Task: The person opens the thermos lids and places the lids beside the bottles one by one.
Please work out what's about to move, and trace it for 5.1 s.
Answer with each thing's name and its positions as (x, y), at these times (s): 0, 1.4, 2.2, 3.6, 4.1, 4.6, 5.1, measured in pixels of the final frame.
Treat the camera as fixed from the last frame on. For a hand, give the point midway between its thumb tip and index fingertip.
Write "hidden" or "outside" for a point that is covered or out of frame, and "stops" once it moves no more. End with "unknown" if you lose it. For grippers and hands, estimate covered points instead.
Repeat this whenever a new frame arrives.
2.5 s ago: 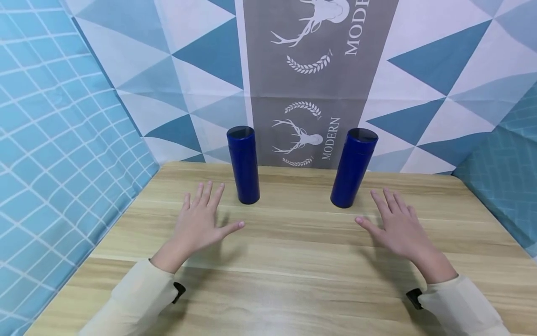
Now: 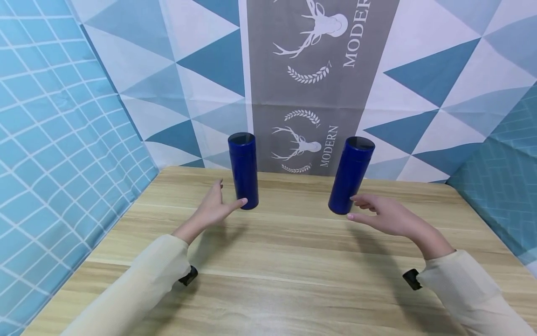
dark blue thermos bottle: (245, 175) (245, 175) (246, 176) (269, 193) (284, 201) (293, 210) (300, 218)
blue thermos lid with black top: (242, 141) (242, 141) (242, 142) (272, 157) (290, 165) (302, 172) (305, 176)
left hand: (226, 188) (238, 172) (240, 170) (265, 188) (280, 198) (289, 204) (298, 212)
right hand: (347, 208) (325, 184) (321, 180) (316, 177) (312, 176) (311, 176) (307, 179)

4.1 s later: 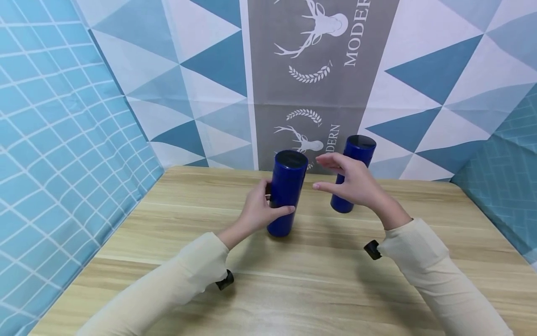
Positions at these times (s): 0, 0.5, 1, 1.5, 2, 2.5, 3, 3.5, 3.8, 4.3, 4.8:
dark blue thermos bottle: (285, 199) (294, 208) (301, 215) (303, 225) (297, 230) stops
blue thermos lid with black top: (291, 163) (303, 170) (306, 174) (310, 186) (301, 192) stops
left hand: (282, 196) (291, 202) (299, 210) (300, 219) (294, 225) (292, 226) (297, 223) stops
right hand: (312, 174) (312, 174) (308, 177) (301, 186) (292, 193) (287, 199) stops

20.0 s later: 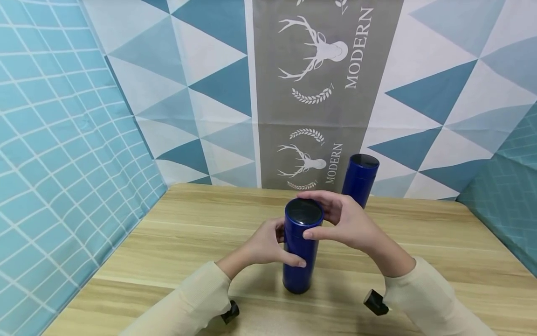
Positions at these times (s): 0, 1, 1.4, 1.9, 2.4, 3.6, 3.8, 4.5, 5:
right hand: (298, 216) (300, 214) (300, 214) (299, 215) (300, 210) (298, 214) (301, 215) (302, 212) (309, 208)

